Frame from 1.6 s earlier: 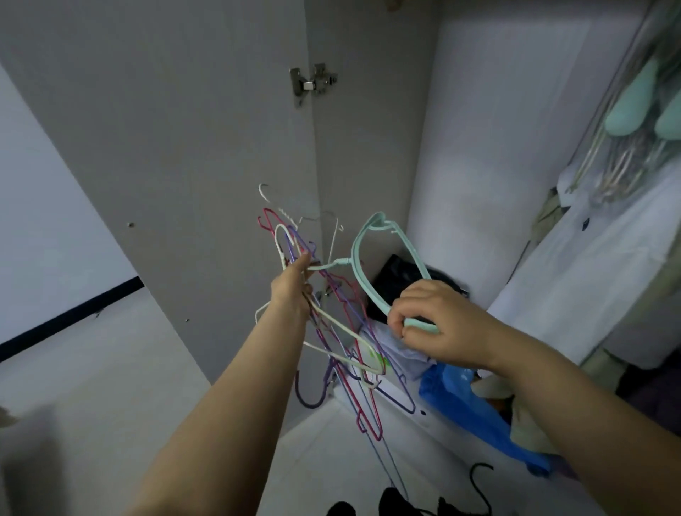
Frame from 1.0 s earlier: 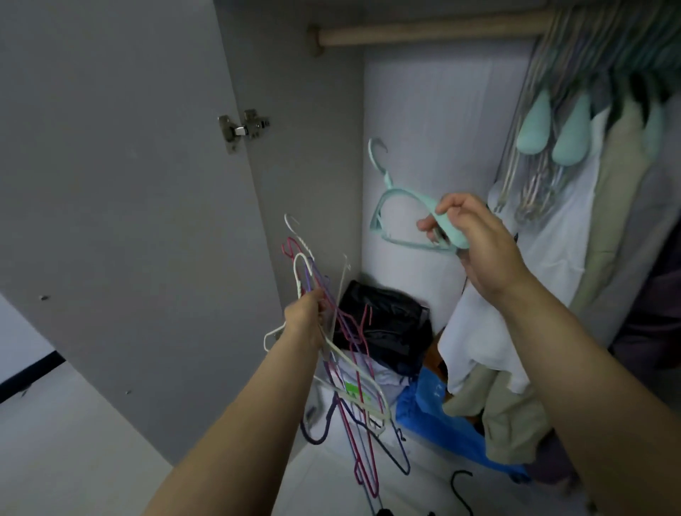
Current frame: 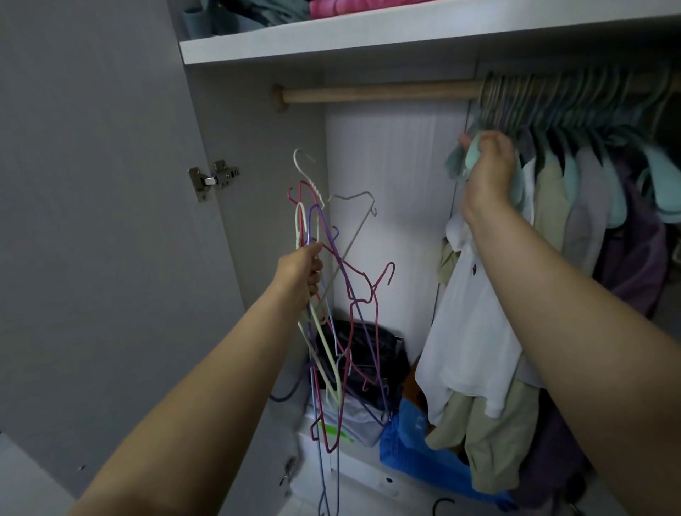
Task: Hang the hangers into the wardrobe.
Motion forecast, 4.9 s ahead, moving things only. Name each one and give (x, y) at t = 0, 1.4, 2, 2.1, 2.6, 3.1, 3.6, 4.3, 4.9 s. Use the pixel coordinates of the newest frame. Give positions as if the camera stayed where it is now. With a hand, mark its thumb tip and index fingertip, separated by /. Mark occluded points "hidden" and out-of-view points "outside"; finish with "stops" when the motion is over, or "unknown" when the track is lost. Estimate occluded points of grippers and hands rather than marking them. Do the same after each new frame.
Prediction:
mint green plastic hanger: (468, 157) (463, 173) stops
white wire hanger: (338, 223) (339, 270) (316, 324) (317, 325) (361, 294) (359, 291) (366, 277) (426, 152) (453, 174)
purple wire hanger: (343, 325) (357, 352) (370, 369) (370, 368) (376, 401) (361, 411) (322, 409) (338, 321) (337, 323)
red wire hanger: (330, 314) (319, 351) (314, 346) (314, 342) (332, 331) (325, 330) (297, 341) (307, 281) (304, 281)
red wire hanger: (360, 314) (334, 332) (290, 385) (292, 382) (344, 358) (355, 326) (309, 396) (312, 317) (312, 317)
light blue wire hanger: (325, 415) (334, 467) (340, 426) (338, 421) (356, 415) (342, 408) (307, 420) (319, 343) (313, 343)
cream wire hanger: (317, 319) (301, 364) (333, 327) (333, 326) (289, 389) (287, 407) (266, 387) (306, 312) (296, 312)
left hand: (319, 248)/(318, 255) (296, 277)/(305, 288) (302, 300)/(304, 299) (303, 300)/(304, 299) (324, 295)/(314, 309) (315, 315)/(323, 321) (276, 321)/(273, 323) (290, 240)/(292, 245) (292, 240)/(289, 246)
right hand: (478, 148)/(475, 139) (358, 282)/(347, 278) (366, 307)/(353, 301) (365, 310)/(349, 301) (359, 310)/(356, 315) (301, 303)/(301, 324) (374, 284)/(366, 286) (430, 142)/(418, 142) (424, 199)/(450, 169)

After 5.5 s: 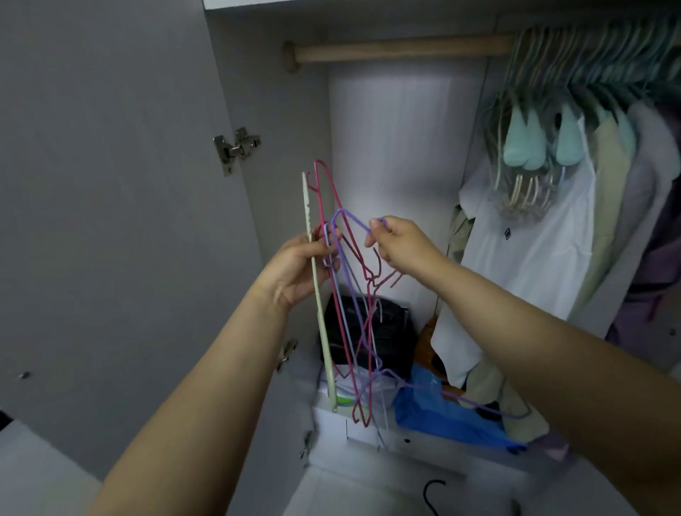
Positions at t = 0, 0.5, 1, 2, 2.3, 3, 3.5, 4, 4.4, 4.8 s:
purple wire hanger: (394, 314) (433, 292) (406, 277) (454, 154) (471, 117) (490, 141) stops
red wire hanger: (346, 287) (327, 305) (357, 286) (371, 243) (387, 241) (385, 265) (382, 272) (386, 267) (415, 291) (434, 314)
red wire hanger: (359, 303) (334, 337) (370, 316) (375, 274) (386, 268) (397, 279) (406, 292) (346, 312) (326, 338) (340, 366)
light blue wire hanger: (364, 346) (337, 353) (388, 349) (382, 302) (395, 301) (419, 316) (411, 331) (382, 334) (345, 354) (364, 371)
cream wire hanger: (320, 303) (315, 332) (350, 313) (359, 266) (375, 262) (351, 294) (355, 319) (371, 288) (330, 316) (332, 321)
left hand: (339, 255)/(338, 234) (322, 247)/(323, 258) (334, 242)/(329, 250) (343, 185)/(350, 203) (361, 180)/(369, 199) (340, 220)/(341, 233) (338, 237)/(350, 239) (307, 235)/(329, 240) (300, 243)/(303, 250) (301, 259)/(305, 268)
right hand: (371, 218)/(366, 242) (435, 177)/(430, 212) (404, 213)/(426, 211) (451, 185)/(443, 206) (467, 113)/(454, 139) (400, 260)/(400, 264) (397, 246)/(390, 244) (409, 251)/(403, 264) (419, 257)/(409, 237) (409, 287)/(388, 277)

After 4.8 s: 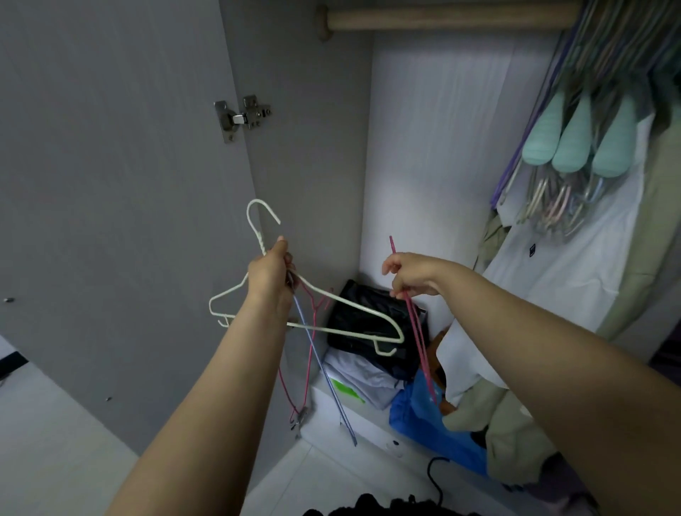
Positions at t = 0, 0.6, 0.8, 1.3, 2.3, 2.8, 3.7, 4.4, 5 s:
red wire hanger: (415, 325) (371, 319) (376, 321) (391, 361) (510, 102) (551, 118) stops
red wire hanger: (301, 356) (305, 370) (309, 367) (302, 350) (370, 261) (372, 272) (383, 315) (482, 86) (559, 80)
light blue wire hanger: (325, 367) (324, 386) (337, 384) (324, 382) (369, 316) (367, 325) (287, 370) (368, 285) (406, 100)
cream wire hanger: (303, 309) (314, 332) (315, 332) (312, 329) (327, 285) (309, 296) (281, 320) (299, 309) (297, 183)
left hand: (285, 240)/(284, 250) (306, 276)/(305, 276) (302, 279)/(302, 276) (314, 276)/(305, 276) (327, 188)/(331, 206) (312, 194)/(319, 218) (304, 256)/(316, 260) (303, 251)/(321, 245) (350, 180)/(368, 170)
right hand: (399, 290)/(381, 275) (349, 281)/(349, 282) (344, 282)/(356, 291) (397, 326)/(404, 326) (499, 148)/(530, 120) (428, 223)/(437, 193) (393, 265)/(391, 288) (466, 143)/(481, 100) (523, 145)/(522, 130)

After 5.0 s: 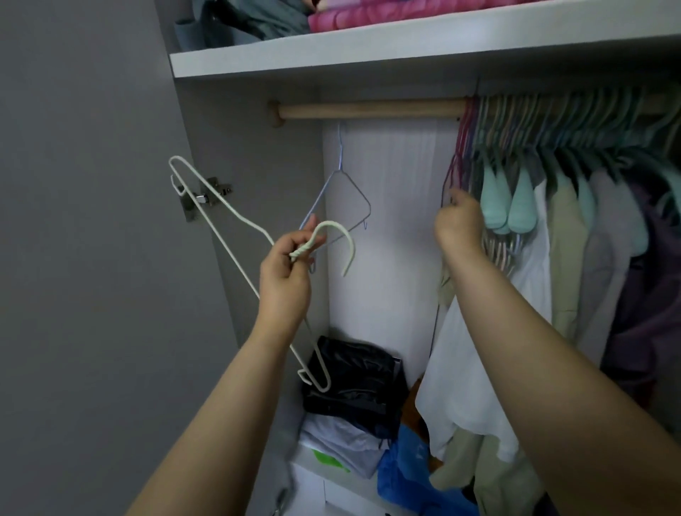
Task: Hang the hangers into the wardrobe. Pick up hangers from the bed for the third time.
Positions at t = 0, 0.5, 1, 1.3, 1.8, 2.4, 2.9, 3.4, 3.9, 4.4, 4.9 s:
light blue wire hanger: (338, 202) (387, 160) (444, 207) (444, 207) (444, 207) (444, 207) (444, 207) (444, 207) (444, 207) hidden hidden
cream wire hanger: (255, 266) (330, 207) (401, 225) (387, 243) (373, 326) (305, 330) (369, 174) (447, 181) (433, 224) hidden hidden
left hand: (307, 250)/(322, 241) (374, 229)/(402, 216) (424, 233)/(453, 220) (423, 237)/(436, 218) (310, 287)/(291, 278) (246, 279)/(238, 297) (322, 178)/(312, 193) (416, 180)/(405, 192) (304, 325)/(309, 334) unknown
right hand: (452, 209)/(450, 195) (429, 227)/(427, 211) (501, 195)/(458, 211) (410, 206)/(412, 229) (378, 239)/(376, 265) (380, 255)/(383, 265) (410, 206)/(400, 210) (477, 218)/(470, 219) (318, 295)/(308, 304) outside unknown

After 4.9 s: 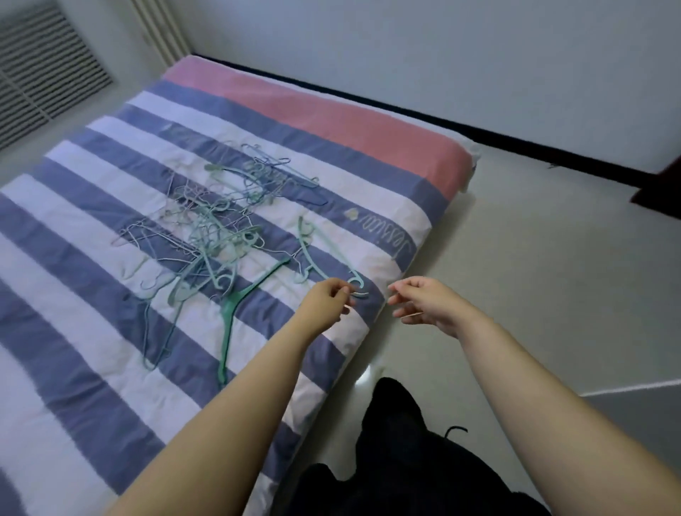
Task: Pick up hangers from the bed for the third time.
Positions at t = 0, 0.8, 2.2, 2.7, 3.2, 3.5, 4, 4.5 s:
bunch of blue, green and white hangers: (261, 179) (261, 179) (261, 179) (262, 185) (263, 193) (261, 201) (258, 204) (264, 200)
left hand: (344, 289)/(355, 293) (220, 235)/(223, 235) (273, 196)/(263, 181) (271, 195)/(249, 189) (271, 208)/(259, 208) (272, 216)/(256, 213) (266, 219)/(244, 213) (273, 212)/(259, 223)
right hand: (395, 285)/(391, 292) (266, 209)/(270, 210) (258, 207)/(275, 214) (264, 210)/(271, 212) (283, 216)/(285, 218) (287, 220)/(288, 224) (284, 227)/(283, 231) (287, 212)/(286, 215)

